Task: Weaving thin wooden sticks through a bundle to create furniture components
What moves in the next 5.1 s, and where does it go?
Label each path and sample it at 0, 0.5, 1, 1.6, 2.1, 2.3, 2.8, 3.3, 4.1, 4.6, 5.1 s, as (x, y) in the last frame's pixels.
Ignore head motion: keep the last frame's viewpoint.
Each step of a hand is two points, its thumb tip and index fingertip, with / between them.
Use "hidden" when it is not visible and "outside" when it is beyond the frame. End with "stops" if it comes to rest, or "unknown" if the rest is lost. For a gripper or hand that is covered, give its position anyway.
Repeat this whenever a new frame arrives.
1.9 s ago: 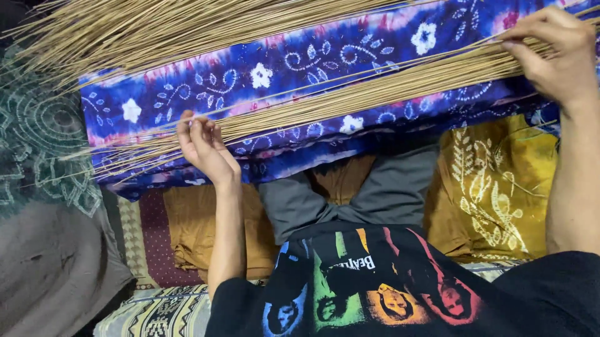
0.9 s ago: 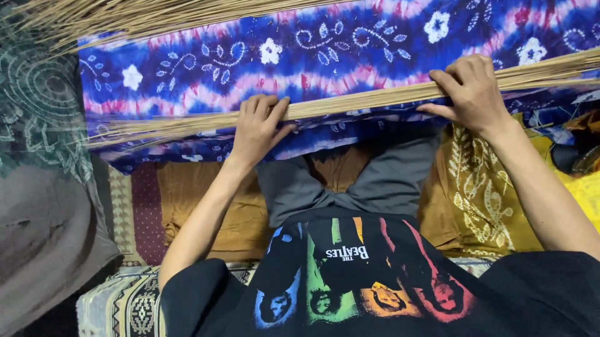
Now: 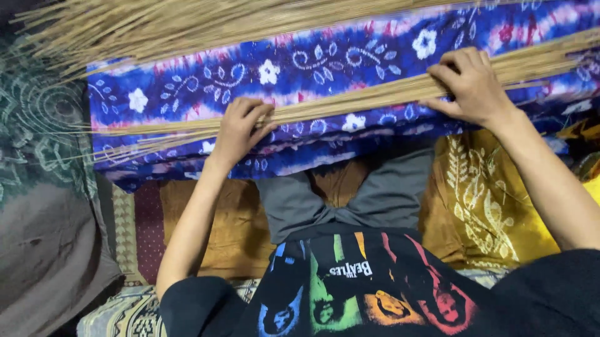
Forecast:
small bundle of thin wooden sticks: (349, 102) (347, 122) stops
single thin wooden stick: hidden hidden hidden hidden (195, 39) (179, 46) (180, 65) (178, 66) (196, 58) (199, 67) (210, 64)
left hand: (277, 124)/(271, 106) (299, 52)/(299, 37) (319, 34)/(323, 31) (192, 25)/(213, 28) (225, 21)/(242, 22) (279, 24)/(289, 25) (293, 34)/(299, 26) (303, 40)/(306, 32) (313, 43)/(317, 28) (304, 38)/(312, 28) (293, 46)/(300, 40)
right hand: (422, 100)/(430, 68) (396, 31)/(396, 21) outside outside outside (355, 14)/(356, 25) (360, 19)/(360, 5) (349, 38)/(348, 22) (363, 26)/(365, 14) (357, 24)/(353, 17) (361, 28)/(362, 17)

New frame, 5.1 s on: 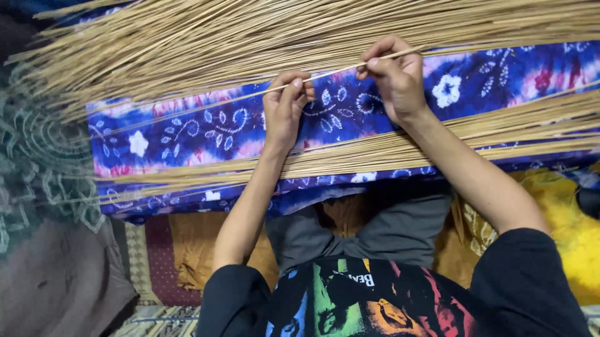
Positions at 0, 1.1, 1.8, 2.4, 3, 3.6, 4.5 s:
single thin wooden stick: (216, 104) (217, 105) (212, 109) (209, 110) (207, 115) (219, 106) (217, 104)
left hand: (300, 82)/(307, 76) (290, 87)/(292, 79) (294, 83)/(295, 75) (289, 81)/(290, 74) (299, 86)/(301, 79) stops
right hand: (369, 65)/(371, 55) (378, 67)/(378, 58) (369, 59)/(369, 56) (385, 52)/(384, 65) (361, 72)/(359, 72) (383, 56)/(377, 55) (369, 67)/(366, 62)

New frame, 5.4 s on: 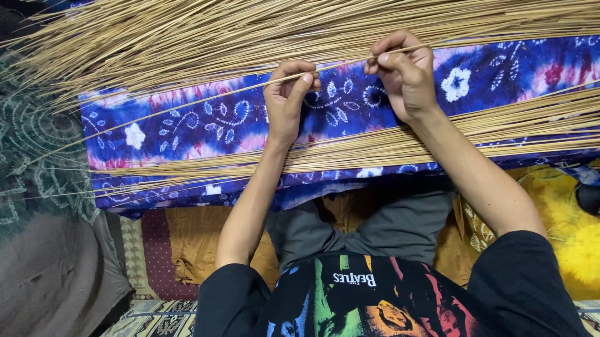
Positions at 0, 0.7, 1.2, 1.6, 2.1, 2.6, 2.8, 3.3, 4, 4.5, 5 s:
single thin wooden stick: (220, 95) (225, 95) (223, 103) (225, 95) (238, 90) (242, 84) (243, 86) (251, 87) (260, 78) (265, 66) (265, 80)
left hand: (312, 77)/(311, 68) (317, 78)/(316, 67) (321, 81)/(320, 71) (315, 78)/(315, 67) (321, 79)/(321, 69) (313, 74)/(313, 64) (317, 75)/(318, 63) (324, 79)/(326, 69) (320, 75)/(319, 70) (304, 76)/(311, 78) (315, 71)/(316, 65)
right hand: (381, 58)/(381, 50) (367, 66)/(368, 54) (368, 55)/(368, 56) (364, 64)/(359, 54) (365, 67)/(365, 58) (380, 60)/(379, 49) (371, 63)/(371, 54) (363, 69)/(363, 59) (372, 62)/(374, 52) (382, 53)/(382, 46) (376, 59)/(377, 51)

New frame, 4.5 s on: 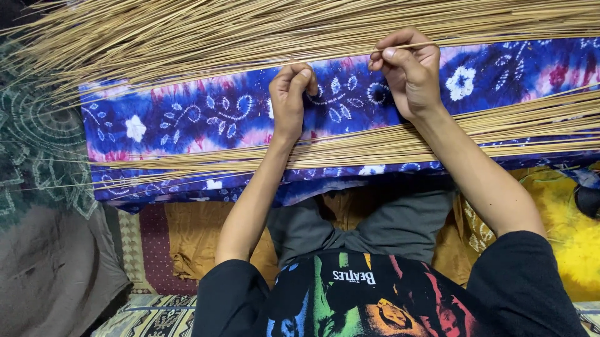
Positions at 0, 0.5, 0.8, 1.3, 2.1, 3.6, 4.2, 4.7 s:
single thin wooden stick: (267, 65) (267, 79) (267, 72) (276, 72) (285, 77) (303, 73) (303, 75) (310, 76)
left hand: (307, 75)/(313, 77) (318, 70)/(319, 64) (306, 65)/(308, 58) (315, 70)/(317, 60) (326, 75)/(328, 66) (325, 74)/(325, 67) (328, 76)/(328, 68) (329, 78)/(330, 70)
right hand: (386, 52)/(385, 45) (379, 58)/(380, 50) (388, 52)/(387, 45) (382, 54)/(381, 50) (363, 67)/(363, 58) (371, 63)/(371, 56) (362, 71)/(360, 62) (364, 70)/(363, 63)

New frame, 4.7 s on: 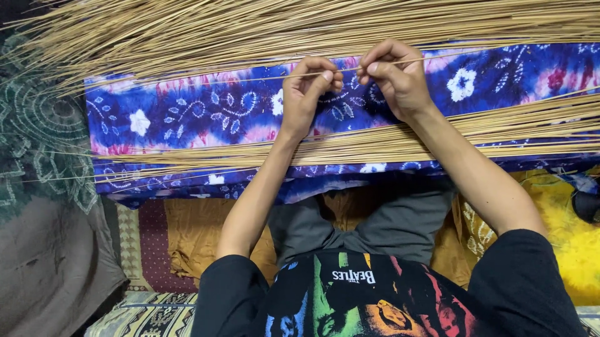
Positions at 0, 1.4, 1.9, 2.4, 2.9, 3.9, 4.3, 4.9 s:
single thin wooden stick: (314, 74) (335, 66) (342, 61) (344, 66) (353, 61) (354, 65) (357, 61) (358, 58)
left hand: (333, 76)/(334, 68) (324, 71)/(326, 64) (269, 57)/(287, 57) (323, 70)/(328, 64) (313, 67)/(318, 61) (315, 74)/(316, 67) (310, 70)/(310, 61) (294, 71)/(294, 64)
right hand: (368, 69)/(367, 61) (375, 65)/(375, 57) (383, 58)/(384, 52) (373, 65)/(373, 56) (379, 60)/(379, 53) (375, 67)/(375, 58) (377, 67)/(380, 53) (380, 60)/(382, 51)

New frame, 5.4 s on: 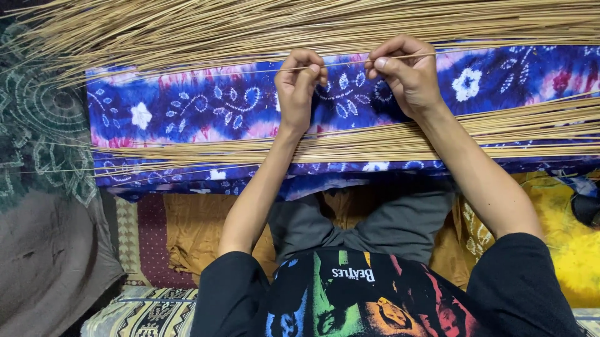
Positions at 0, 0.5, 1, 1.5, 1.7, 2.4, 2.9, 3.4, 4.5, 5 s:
right hand: (376, 65)/(377, 54) (380, 61)/(382, 52) (374, 67)/(376, 57) (377, 63)/(380, 52) (379, 61)/(382, 51) (389, 53)/(392, 45) (389, 53)/(392, 44) (389, 52)/(393, 43) (390, 51)/(394, 42) (378, 59)/(382, 49)

